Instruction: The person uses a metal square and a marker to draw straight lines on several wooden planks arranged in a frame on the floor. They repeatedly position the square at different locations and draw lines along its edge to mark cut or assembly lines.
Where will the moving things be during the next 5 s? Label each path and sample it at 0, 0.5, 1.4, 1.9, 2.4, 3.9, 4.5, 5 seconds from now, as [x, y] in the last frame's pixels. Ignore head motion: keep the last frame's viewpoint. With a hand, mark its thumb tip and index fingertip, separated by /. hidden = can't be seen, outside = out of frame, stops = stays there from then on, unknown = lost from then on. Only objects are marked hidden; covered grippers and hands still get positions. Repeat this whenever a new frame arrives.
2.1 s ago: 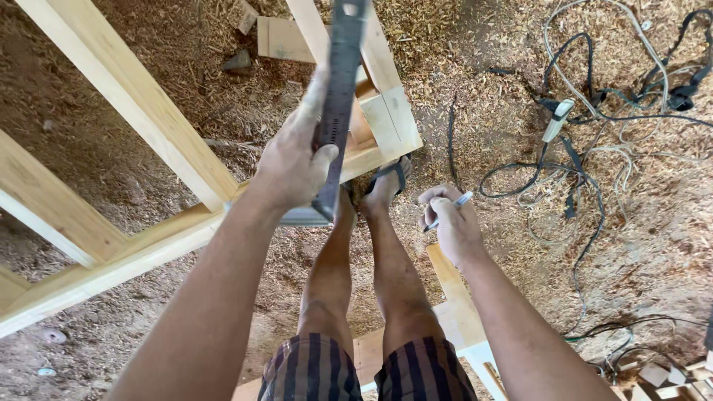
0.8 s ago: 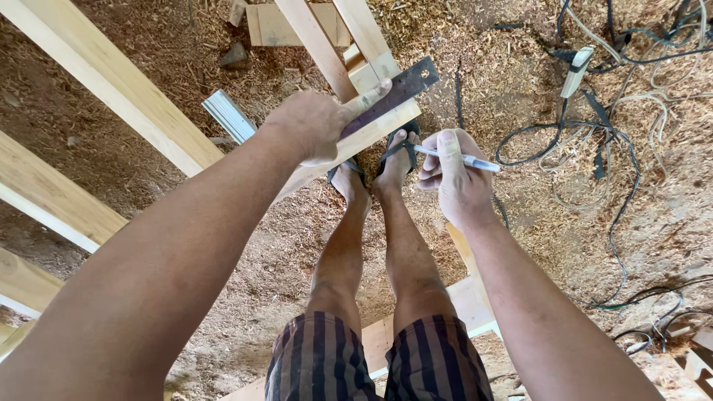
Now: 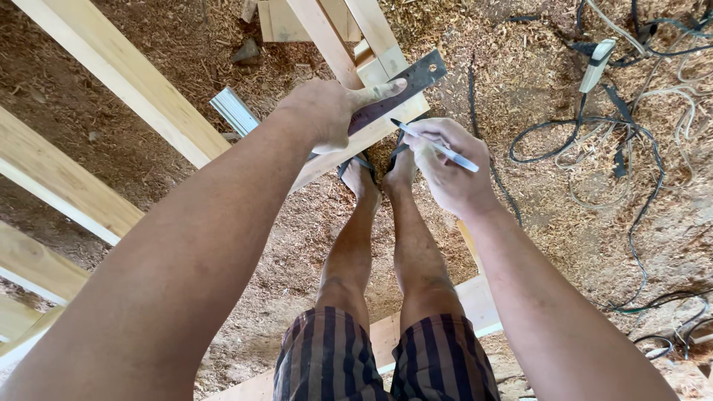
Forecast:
metal try square: [365, 116] [366, 115] [266, 145] [332, 130] outside hidden hidden hidden
clear pen with black tip: [437, 146] [423, 143] [545, 207] [674, 195] hidden hidden hidden hidden
left hand: [335, 131]/[399, 87] [333, 130]/[397, 88] [258, 173]/[256, 106] [345, 153]/[291, 79] outside unknown
right hand: [417, 141]/[412, 132] [408, 136]/[402, 128] [526, 197]/[521, 186] [651, 179]/[641, 174] outside unknown

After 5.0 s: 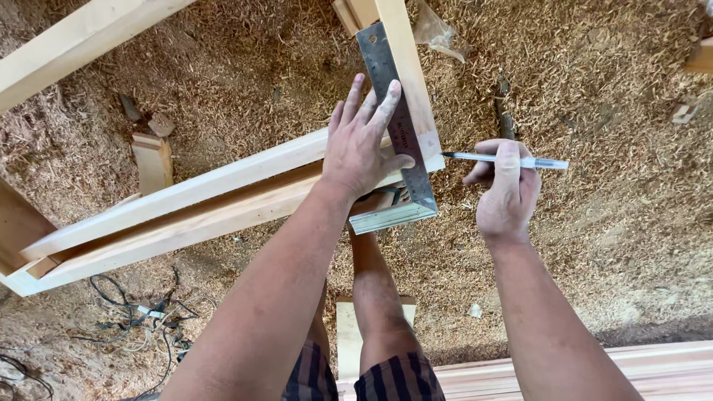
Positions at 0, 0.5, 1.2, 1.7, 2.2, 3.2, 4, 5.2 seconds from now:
metal try square: [402, 131] [398, 119] [401, 122] [403, 124] [403, 124] [380, 143] [373, 161] [368, 157]
clear pen with black tip: [505, 160] [482, 182] [469, 163] [471, 182] [475, 156] [409, 247] [437, 238] [357, 260]
left hand: [411, 169]/[396, 78] [410, 162]/[393, 61] unknown
right hand: [512, 147]/[481, 150] [465, 168]/[464, 158] [450, 154]/[446, 148] [454, 169]/[447, 166] [460, 142]/[452, 139] [403, 232]/[389, 232] [440, 222]/[424, 215] [351, 249]/[352, 231]

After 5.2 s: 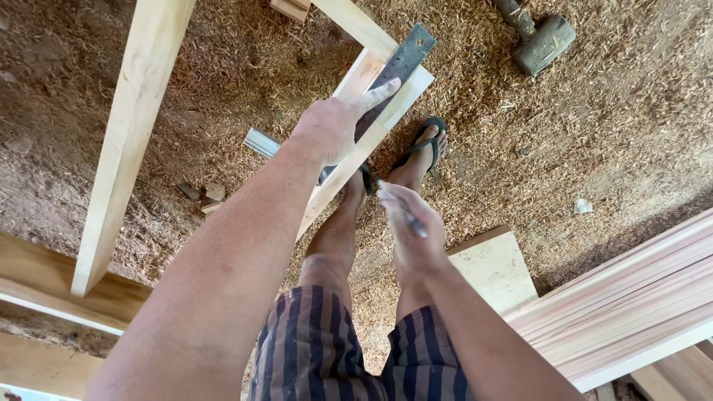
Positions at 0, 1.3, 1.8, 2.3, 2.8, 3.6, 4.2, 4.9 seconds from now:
metal try square: [368, 117] outside outside outside outside outside outside outside
clear pen with black tip: [403, 211] outside outside outside outside outside outside outside
right hand: [392, 204]/[385, 188] outside outside outside outside outside outside outside

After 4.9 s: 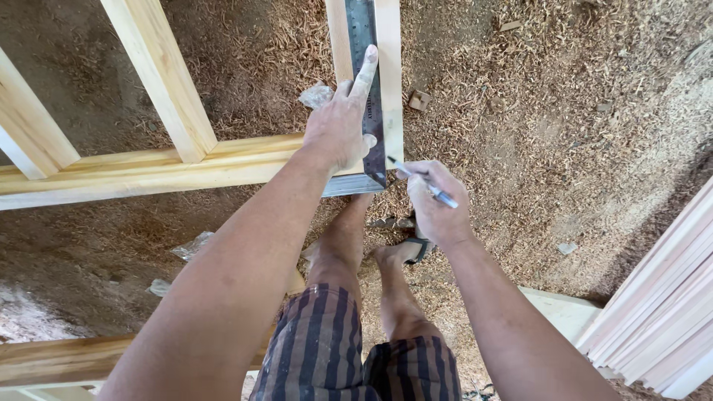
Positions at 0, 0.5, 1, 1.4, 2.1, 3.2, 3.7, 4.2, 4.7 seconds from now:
metal try square: [372, 105] [338, 117] [368, 138] [349, 141] [348, 148] [333, 113] [326, 97] outside hidden
clear pen with black tip: [423, 183] [461, 201] [459, 230] [413, 246] [393, 211] [430, 288] [539, 291] [639, 166] outside
left hand: [371, 147]/[365, 48] [346, 154]/[337, 36] [381, 147]/[369, 140] [339, 136]/[368, 143] [333, 140]/[384, 150] [293, 128]/[353, 91] [334, 140]/[304, 30] outside unknown
right hand: [415, 178]/[405, 170] [453, 191]/[444, 185] [453, 222]/[445, 215] [405, 245]/[400, 237] [389, 205]/[393, 190] [428, 278]/[432, 263] [540, 286]/[533, 275] [685, 158]/[664, 155] outside

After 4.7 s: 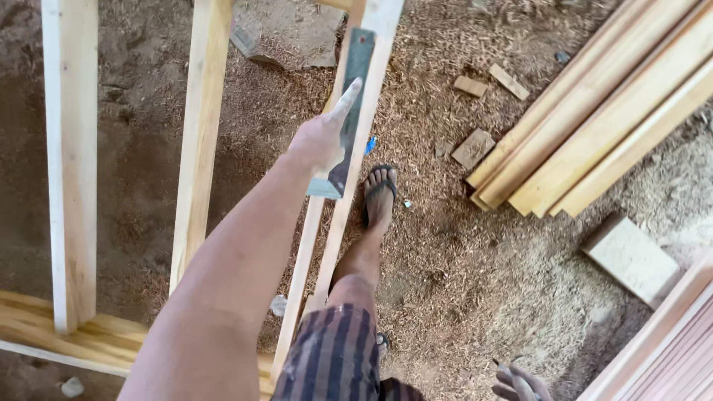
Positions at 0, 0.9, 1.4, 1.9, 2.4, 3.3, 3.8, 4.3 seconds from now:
metal try square: [351, 120] [370, 52] [370, 41] [370, 38] [370, 42] [335, 29] [329, 7] [344, 2]
clear pen with black tip: [509, 375] [506, 161] outside outside outside [484, 58] [488, 55] [505, 48]
left hand: [330, 146]/[354, 80] [355, 76]/[379, 15] [352, 72]/[379, 12] [352, 71]/[379, 10] [353, 73]/[380, 11] [332, 69]/outside [358, 26]/outside [371, 13]/[295, 1]
right hand: [509, 358]/[502, 352] [493, 151]/[479, 156] outside outside outside [471, 57]/[460, 54] [476, 50]/[468, 53] [492, 43]/[485, 48]

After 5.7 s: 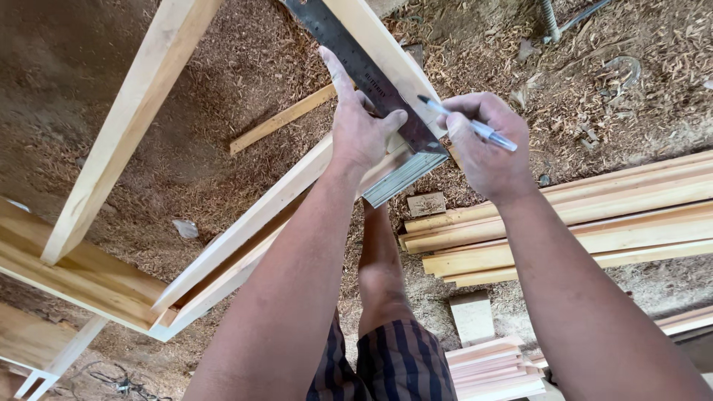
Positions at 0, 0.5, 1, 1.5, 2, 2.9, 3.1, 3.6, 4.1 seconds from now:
clear pen with black tip: [468, 124] [479, 140] [471, 148] [490, 141] [498, 132] [481, 137] [463, 131] [466, 128] [526, 177]
left hand: [398, 115]/[313, 58] [403, 118]/[337, 45] [409, 130]/[344, 51] [407, 128]/[332, 51] [406, 126]/[324, 48] [411, 127]/[317, 59] [409, 127]/[315, 59] [406, 126]/[315, 60] [386, 132]/[307, 70]
right hand: [456, 117]/[448, 110] [450, 144]/[464, 124] [444, 152]/[459, 134] [461, 139]/[474, 125] [465, 131]/[479, 115] [474, 129]/[462, 120] [456, 126]/[451, 116] [456, 128]/[449, 125] [515, 176]/[506, 172]

